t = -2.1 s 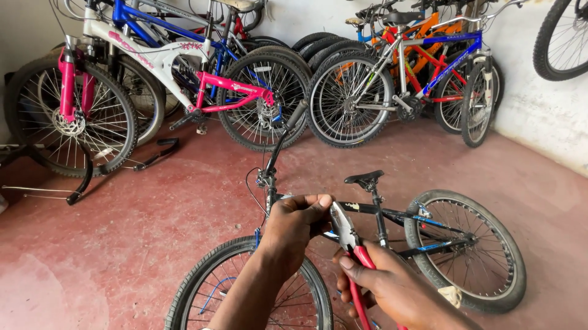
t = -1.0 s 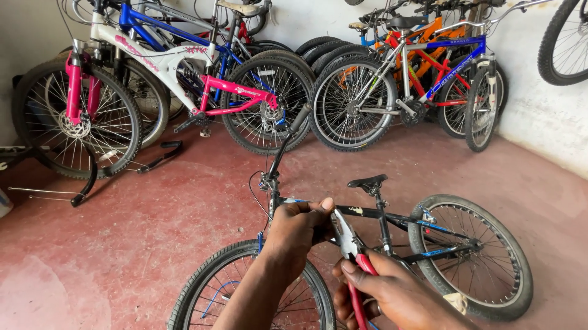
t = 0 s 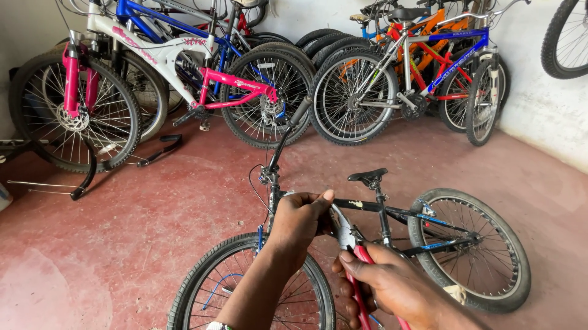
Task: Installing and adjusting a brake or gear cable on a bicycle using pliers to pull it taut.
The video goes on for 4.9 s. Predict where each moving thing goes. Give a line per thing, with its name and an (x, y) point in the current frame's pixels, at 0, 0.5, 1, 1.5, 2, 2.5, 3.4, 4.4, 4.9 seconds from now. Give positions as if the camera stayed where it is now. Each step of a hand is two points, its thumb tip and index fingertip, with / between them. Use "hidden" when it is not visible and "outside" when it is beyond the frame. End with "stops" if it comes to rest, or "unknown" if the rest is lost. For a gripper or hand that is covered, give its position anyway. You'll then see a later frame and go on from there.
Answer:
red-handled pliers: (352, 241) (351, 243) (352, 240) (353, 240) (351, 241) (354, 240) (354, 241) (395, 226) (395, 229)
thin steel inner cable: hidden hidden hidden hidden hidden hidden hidden (350, 256) (364, 276)
left hand: (327, 193)/(329, 209) (325, 194)/(329, 214) (326, 193)/(331, 205) (328, 196)/(334, 210) (327, 194)/(333, 211) (323, 190)/(331, 204) (328, 194)/(334, 208) (333, 240)/(329, 246) (374, 269)/(373, 264)
right hand: (347, 256)/(335, 271) (345, 258)/(332, 270) (349, 258)/(335, 269) (347, 256)/(341, 273) (344, 257)/(338, 274) (350, 256)/(336, 269) (349, 253)/(341, 271) (386, 233)/(390, 235) (389, 240)/(387, 241)

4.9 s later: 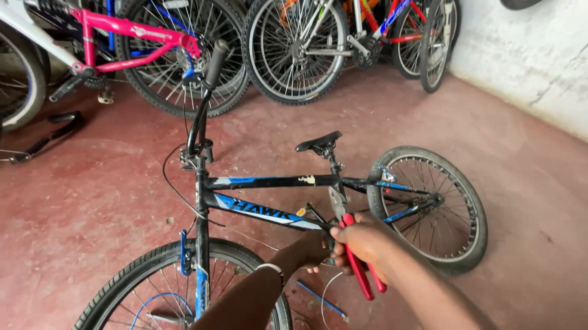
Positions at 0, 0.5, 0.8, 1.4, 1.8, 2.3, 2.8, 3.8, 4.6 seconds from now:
red-handled pliers: (345, 218) (382, 193) (443, 195) (268, 223) (251, 236) (315, 187) (311, 181) (307, 192) (303, 206)
thin steel inner cable: (317, 264) (310, 248) (328, 225) (229, 209) (211, 171) (277, 215) (294, 210) (280, 217) (256, 167)
left hand: (328, 254)/(327, 248) (275, 253)/(268, 254) (229, 255)/(219, 253) (230, 181)/(230, 191) (219, 179)/(232, 184) (270, 204)/(279, 215) (234, 180)/(252, 169) (255, 165)/(282, 168) (214, 131)/(225, 117)
right hand: (337, 232)/(335, 234) (376, 182)/(369, 180) (440, 177)/(435, 179) (254, 238)/(254, 243) (231, 250)/(228, 260) (293, 200)/(282, 196) (284, 188)/(283, 194) (280, 186)/(277, 201) (287, 231)/(305, 233)

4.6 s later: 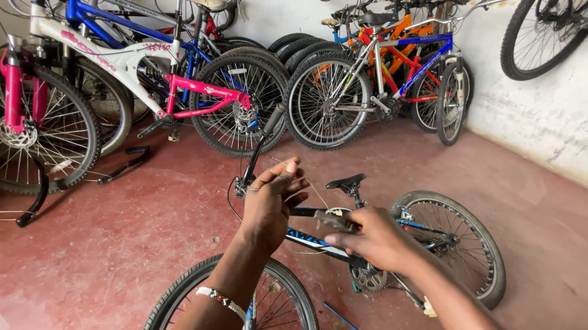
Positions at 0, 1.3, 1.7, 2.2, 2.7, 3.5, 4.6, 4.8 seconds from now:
red-handled pliers: (344, 224) (384, 206) (381, 194) (397, 210) (392, 233) (319, 283) (306, 215) (307, 218)
thin steel inner cable: (317, 194) (347, 192) (348, 233) (395, 247) (372, 236) hidden (294, 223) (291, 218)
black cable housing: (228, 196) (228, 196) (228, 196) (228, 196) (228, 196) (228, 196) (244, 189) (244, 190)
left hand: (292, 170)/(297, 161) (322, 185)/(335, 183) (299, 235)/(306, 239) (316, 247)/(321, 237) (345, 240)/(347, 227) (259, 247)/(269, 252) (285, 211)/(293, 213) (272, 210)/(279, 208)
right hand: (332, 240)/(344, 243) (360, 207)/(358, 193) (358, 192)/(347, 187) (373, 222)/(359, 222) (369, 224)/(372, 238) (304, 300)/(305, 296) (295, 220)/(292, 219) (294, 221)/(293, 222)

